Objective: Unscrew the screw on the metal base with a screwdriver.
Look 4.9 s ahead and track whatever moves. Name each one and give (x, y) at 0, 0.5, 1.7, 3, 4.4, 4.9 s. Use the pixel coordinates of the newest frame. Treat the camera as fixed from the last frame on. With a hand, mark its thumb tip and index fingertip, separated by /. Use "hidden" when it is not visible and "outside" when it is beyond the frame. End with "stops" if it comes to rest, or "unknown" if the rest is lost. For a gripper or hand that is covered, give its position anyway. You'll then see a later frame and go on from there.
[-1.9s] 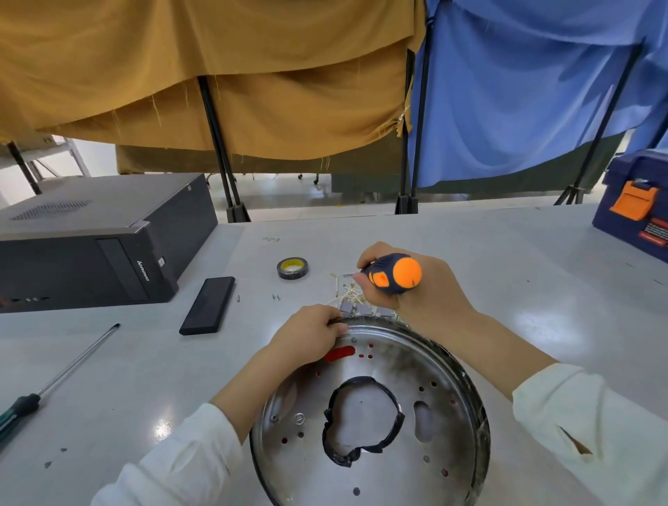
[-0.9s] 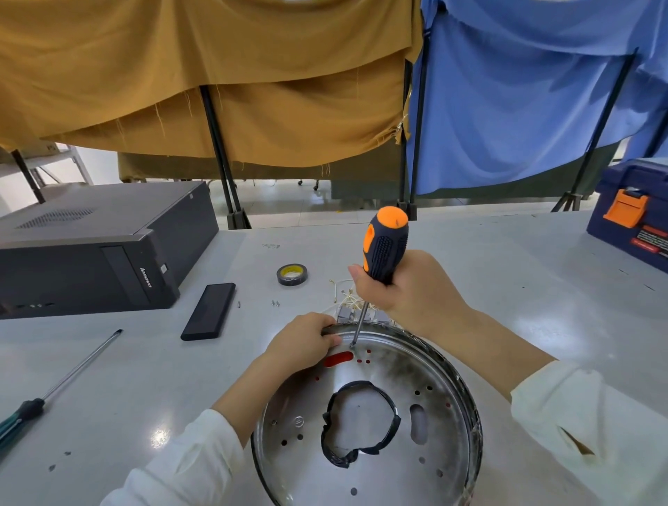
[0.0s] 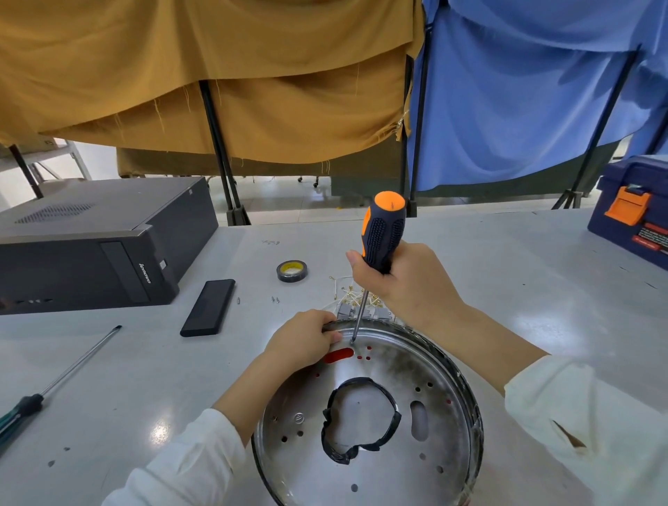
orange and navy screwdriver: (376, 259) (371, 244) (350, 233) (379, 231) (353, 229) (356, 231)
right hand: (347, 255)/(380, 273) (350, 230)/(373, 257) (340, 237)/(356, 242) (340, 223)/(371, 241) (342, 234)/(346, 232) (341, 229)/(344, 230)

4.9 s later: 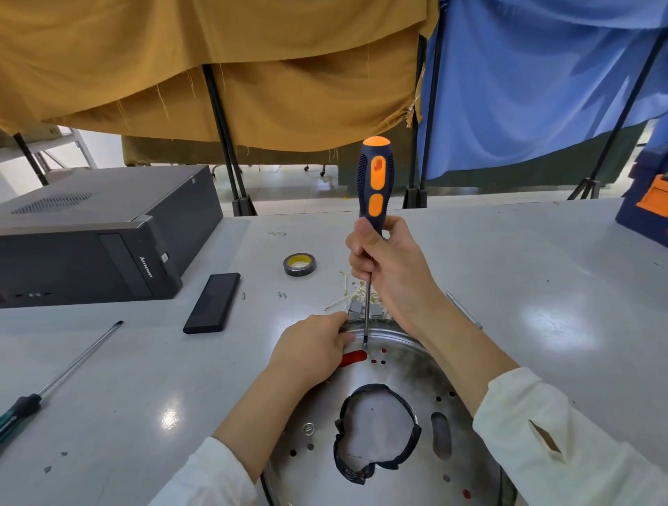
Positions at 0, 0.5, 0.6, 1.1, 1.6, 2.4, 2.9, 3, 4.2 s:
orange and navy screwdriver: (373, 224) (378, 222) (372, 221) (371, 220) (369, 219) (392, 233) (378, 227) (381, 225) (402, 262)
left hand: (348, 327)/(340, 335) (348, 326)/(339, 335) (348, 326)/(340, 334) (348, 326)/(340, 334) (349, 327)/(349, 317) (366, 346)/(367, 331) (365, 339)/(365, 334) (364, 337)/(364, 332) (366, 341)/(363, 339)
right hand: (357, 222)/(359, 223) (364, 219)/(366, 220) (372, 215)/(358, 221) (359, 224)/(360, 223) (355, 227)/(353, 223) (366, 243)/(378, 241) (357, 255)/(364, 255) (347, 246)/(372, 256) (368, 266)/(363, 251)

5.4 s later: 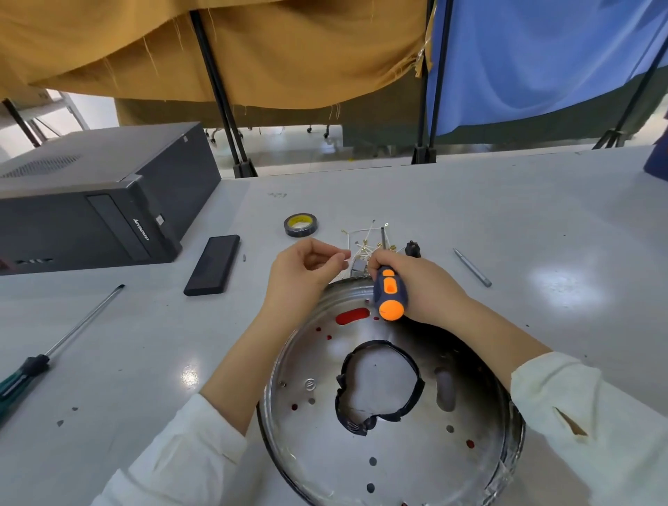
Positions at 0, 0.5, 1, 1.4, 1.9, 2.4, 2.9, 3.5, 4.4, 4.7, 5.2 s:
orange and navy screwdriver: (388, 282) (386, 287) (385, 290) (385, 289) (390, 280) (396, 279) (393, 288) (418, 289) (418, 288) (417, 291) (416, 238)
round metal cooker base with red trim: (388, 394) (388, 392) (385, 393) (384, 392) (382, 387) (401, 377) (392, 379) (404, 392) (396, 386) (387, 388) (385, 388)
small screw: (347, 257) hidden hidden hidden (293, 257) stops
left hand: (340, 255)/(341, 258) (286, 249)/(283, 253) (293, 248)/(302, 247) (296, 244)/(300, 244) (343, 295)/(331, 281) (360, 316)/(351, 298) (338, 309)/(311, 284) (348, 288)/(348, 297) (339, 278)/(331, 291) (348, 279)/(335, 294) (342, 276)/(325, 294)
right hand: (383, 295)/(372, 278) (384, 294)/(375, 282) (387, 295)/(377, 281) (388, 296)/(376, 280) (393, 288)/(380, 275) (388, 297)/(386, 275) (387, 304)/(387, 282) (424, 290)/(412, 282) (420, 294)/(410, 283) (418, 293)/(407, 285) (375, 248)/(389, 226)

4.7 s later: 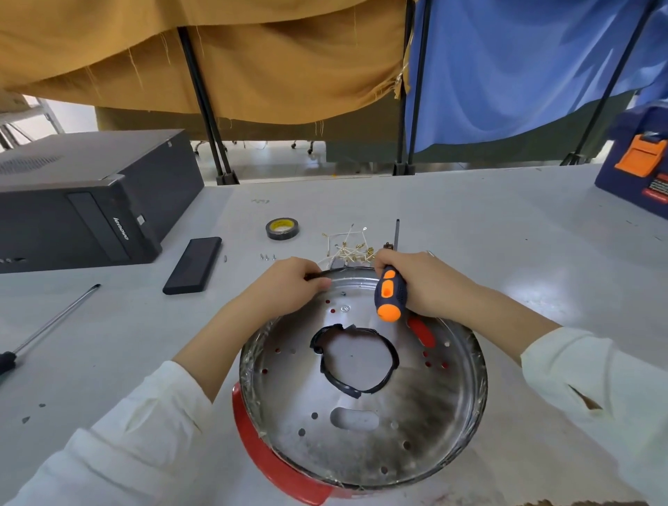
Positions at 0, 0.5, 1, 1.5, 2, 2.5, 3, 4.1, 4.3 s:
orange and navy screwdriver: (390, 284) (387, 230) (390, 185) (386, 172) (380, 178) (379, 180) (365, 171) (361, 166) (368, 160)
right hand: (392, 287)/(382, 278) (350, 238)/(363, 219) (350, 190)/(388, 213) (353, 173)/(385, 196) (349, 178)/(378, 201) (348, 182)/(377, 204) (341, 166)/(370, 192) (342, 174)/(369, 180) (349, 169)/(373, 178)

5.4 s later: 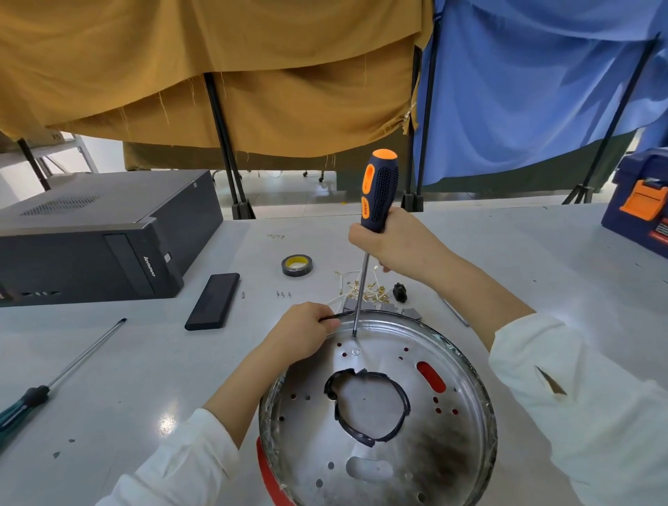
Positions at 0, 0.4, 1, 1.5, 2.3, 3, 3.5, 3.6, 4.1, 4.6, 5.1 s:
orange and navy screwdriver: (373, 223) (377, 222) (344, 223) (353, 229) (380, 215) (365, 220) (382, 222) (370, 223) (374, 221) (359, 222) (376, 224)
right hand: (349, 232)/(376, 240) (337, 213)/(368, 230) (320, 219)/(335, 217) (314, 229)/(338, 235) (359, 182)/(368, 195) (335, 195)/(347, 209) (345, 219)/(375, 233) (334, 220)/(361, 232) (340, 210)/(366, 227) (326, 204)/(340, 216) (335, 214)/(357, 230)

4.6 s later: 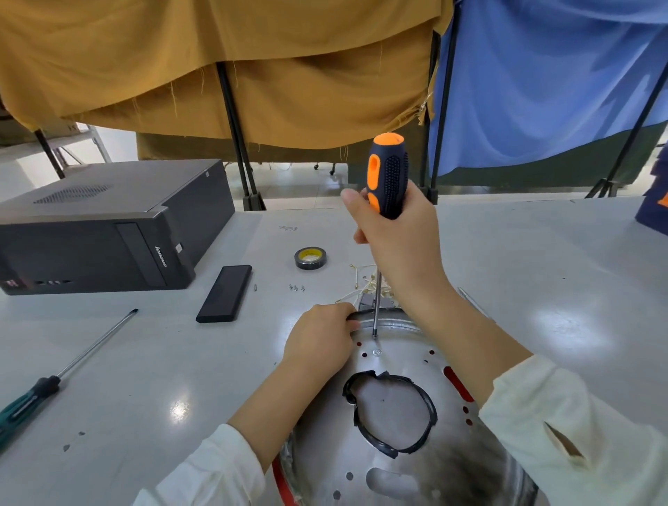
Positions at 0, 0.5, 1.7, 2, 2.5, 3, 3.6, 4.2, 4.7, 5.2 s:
orange and navy screwdriver: (384, 211) (403, 212) (381, 218) (392, 217) (388, 216) (398, 211) (395, 214) (407, 211) (377, 217) (402, 215)
right hand: (348, 191)/(363, 204) (358, 201)/(383, 218) (336, 231)/(367, 233) (352, 194)/(373, 211) (349, 198)/(372, 207) (363, 192)/(382, 202) (363, 204)/(380, 207) (375, 197)/(390, 196) (336, 211)/(354, 206) (355, 204)/(380, 218)

